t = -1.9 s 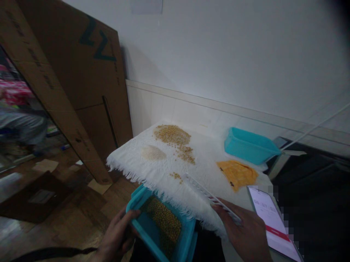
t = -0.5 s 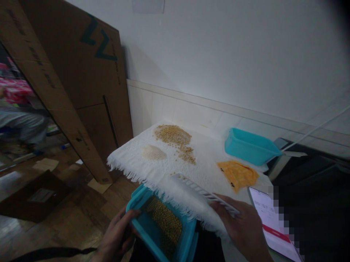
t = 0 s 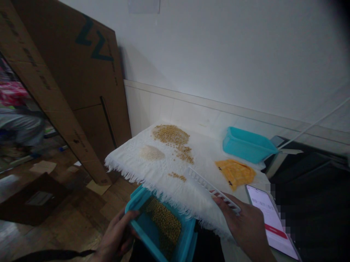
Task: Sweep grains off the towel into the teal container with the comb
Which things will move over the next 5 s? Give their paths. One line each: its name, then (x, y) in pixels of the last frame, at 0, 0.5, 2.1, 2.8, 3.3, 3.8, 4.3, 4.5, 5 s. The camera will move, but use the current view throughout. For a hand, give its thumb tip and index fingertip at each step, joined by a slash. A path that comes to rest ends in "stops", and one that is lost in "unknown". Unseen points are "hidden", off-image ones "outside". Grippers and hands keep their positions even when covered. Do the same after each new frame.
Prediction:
white slotted plastic comb: (211, 194) (214, 202) (212, 200) (209, 201) (199, 194) (202, 197) (202, 194) (200, 194) (198, 196)
small batch of yellow grains: (177, 176) (177, 176) (177, 176) (177, 176) (173, 179) (170, 174) (172, 176) (171, 176) (170, 179)
right hand: (216, 198)/(212, 195) (219, 208)/(213, 203) (216, 204)/(212, 201) (214, 205)/(209, 203) (207, 198)/(201, 196) (208, 200)/(202, 198) (208, 198)/(202, 196) (207, 197)/(201, 196) (205, 201)/(199, 199)

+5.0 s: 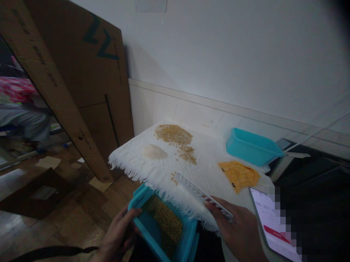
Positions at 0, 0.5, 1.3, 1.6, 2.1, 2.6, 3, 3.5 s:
white slotted plastic comb: (202, 197) (198, 195) (201, 188) (197, 183) (200, 187) (191, 193) (201, 185) (191, 195)
right hand: (210, 202)/(203, 199) (205, 198)/(199, 197) (208, 189)/(201, 189) (205, 184)/(199, 185) (205, 189)/(199, 190) (197, 195)/(190, 194) (207, 187)/(201, 187) (198, 197)/(191, 196)

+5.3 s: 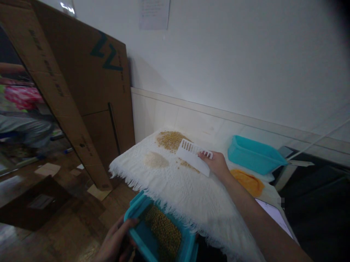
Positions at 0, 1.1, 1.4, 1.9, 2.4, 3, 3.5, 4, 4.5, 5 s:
white slotted plastic comb: (194, 156) (191, 163) (194, 163) (195, 164) (196, 167) (198, 169) (210, 168) (214, 172) (214, 181) (225, 180)
small batch of yellow grains: (186, 165) (182, 172) (181, 171) (181, 171) (181, 173) (181, 176) stops
right hand: (197, 153)/(201, 160) (197, 161)/(198, 165) (198, 162)/(200, 167) (200, 163)/(203, 170) (202, 167)/(202, 171) (203, 169)/(204, 176) (216, 167)/(215, 169) (220, 172)/(220, 175) (220, 181)/(219, 183) (232, 181)/(230, 184)

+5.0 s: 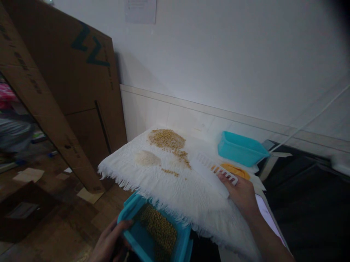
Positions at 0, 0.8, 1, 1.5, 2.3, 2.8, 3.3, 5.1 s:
white slotted plastic comb: (214, 174) (209, 186) (209, 191) (209, 195) (189, 221) (203, 185) (201, 186) (191, 190)
right hand: (219, 174)/(218, 178) (213, 189)/(210, 189) (214, 195)/(209, 193) (213, 200)/(208, 198) (198, 225)/(186, 220) (209, 187)/(204, 187) (208, 188)/(203, 187) (198, 191)/(193, 191)

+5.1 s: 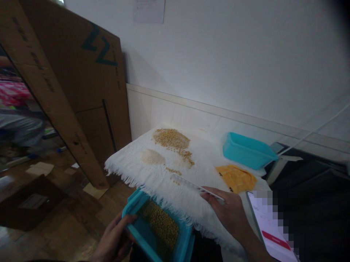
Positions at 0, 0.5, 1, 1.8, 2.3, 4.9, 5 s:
teal plastic container: (158, 227) (154, 226) (154, 225) (156, 227) (155, 226) hidden (152, 224)
white slotted plastic comb: (196, 189) (180, 216) (184, 211) (200, 186) (198, 194) (181, 205) (187, 191)
small batch of yellow grains: (174, 173) (172, 172) (172, 172) (172, 172) (170, 173) (166, 171) (166, 171)
right hand: (204, 191)/(198, 191) (191, 222)/(182, 215) (194, 214)/(185, 208) (207, 188)/(203, 188) (206, 196)/(200, 194) (188, 203)/(182, 201) (192, 193)/(187, 192)

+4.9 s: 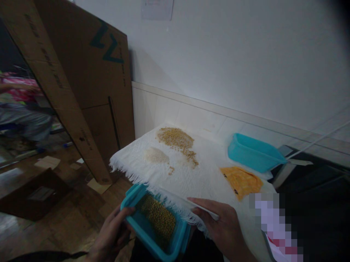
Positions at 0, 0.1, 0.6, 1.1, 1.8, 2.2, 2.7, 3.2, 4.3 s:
white slotted plastic comb: (186, 205) (193, 191) (194, 178) (190, 172) (188, 168) (188, 169) (186, 178) (178, 203) (207, 165)
small batch of yellow grains: (172, 170) (172, 170) (171, 169) (169, 172) (169, 172) (169, 172) (165, 181) hidden hidden
right hand: (195, 203)/(188, 201) (198, 194)/(192, 191) (200, 181)/(196, 178) (196, 172)/(193, 170) (195, 169)/(192, 168) (193, 172)/(190, 172) (192, 179)/(188, 177) (189, 209)/(181, 202) (211, 170)/(208, 169)

